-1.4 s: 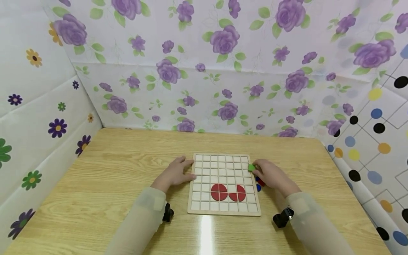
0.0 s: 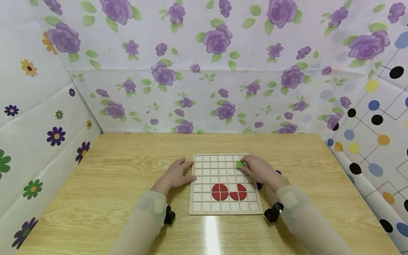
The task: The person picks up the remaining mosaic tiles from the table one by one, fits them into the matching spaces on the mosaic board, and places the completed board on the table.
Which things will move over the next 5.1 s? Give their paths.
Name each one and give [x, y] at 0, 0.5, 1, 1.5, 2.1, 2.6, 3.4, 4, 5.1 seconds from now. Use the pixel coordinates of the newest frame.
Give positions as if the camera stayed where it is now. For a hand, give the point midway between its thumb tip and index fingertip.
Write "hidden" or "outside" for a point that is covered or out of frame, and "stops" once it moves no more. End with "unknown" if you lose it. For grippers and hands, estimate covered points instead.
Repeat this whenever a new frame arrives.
green square tile: [240, 165] [235, 165] [231, 164] [228, 164] [224, 164] [222, 164] stops
right hand: [237, 164] [233, 164] [229, 164] [226, 163] [222, 163] [220, 163] [219, 164] [220, 164] [229, 163]

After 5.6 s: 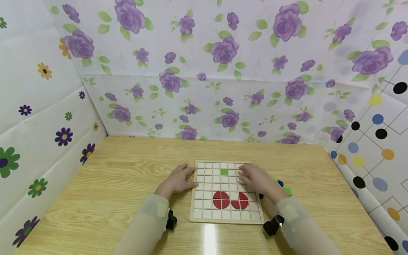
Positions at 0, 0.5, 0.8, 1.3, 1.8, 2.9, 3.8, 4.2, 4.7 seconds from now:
right hand: [236, 171] [240, 171] [243, 171] [248, 172] [254, 173] [267, 178] [268, 182] [267, 182] [263, 177]

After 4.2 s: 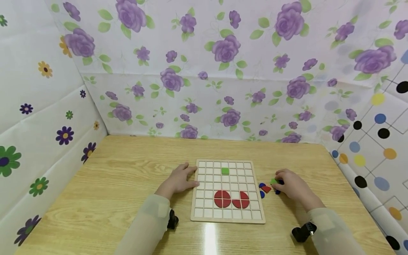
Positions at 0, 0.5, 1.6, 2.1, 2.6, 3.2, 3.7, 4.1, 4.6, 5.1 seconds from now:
green square tile: [275, 181] [270, 179] [257, 175] [252, 174] [247, 172] [244, 172] [241, 171] [238, 171] [236, 171] [234, 171]
right hand: [269, 181] [264, 177] [252, 174] [247, 173] [243, 172] [239, 171] [237, 169] [235, 170] [232, 170] [229, 170]

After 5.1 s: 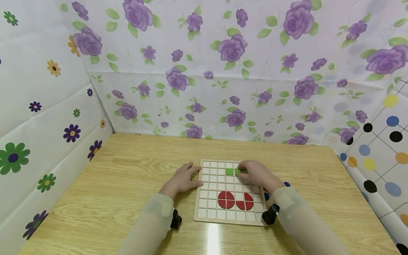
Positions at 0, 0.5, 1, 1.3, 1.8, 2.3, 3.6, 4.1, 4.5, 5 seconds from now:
right hand: [234, 171] [233, 171] [233, 171] [233, 172] [235, 173] [239, 173] [258, 175] [265, 176] [272, 176] [280, 176]

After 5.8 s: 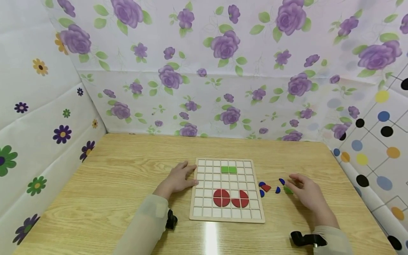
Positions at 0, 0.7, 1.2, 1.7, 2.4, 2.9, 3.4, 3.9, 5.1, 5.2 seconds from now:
green square tile: [288, 191] [289, 189] [288, 188] [289, 188] [288, 184] [282, 178] [278, 175] [273, 174] [263, 173] [261, 172]
right hand: [282, 178] [280, 186] [282, 187] [283, 187] [282, 182] [276, 177] [272, 175] [268, 173] [257, 171] [257, 170]

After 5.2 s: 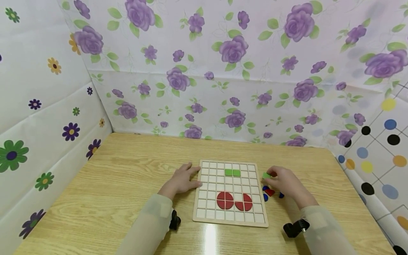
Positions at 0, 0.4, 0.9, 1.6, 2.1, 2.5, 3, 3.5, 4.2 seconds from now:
green square tile: [266, 176] [263, 175] [259, 174] [253, 173] [248, 173] [246, 172] stops
right hand: [261, 174] [258, 173] [254, 173] [248, 172] [245, 172] [242, 171] [243, 171] [244, 171] [248, 173]

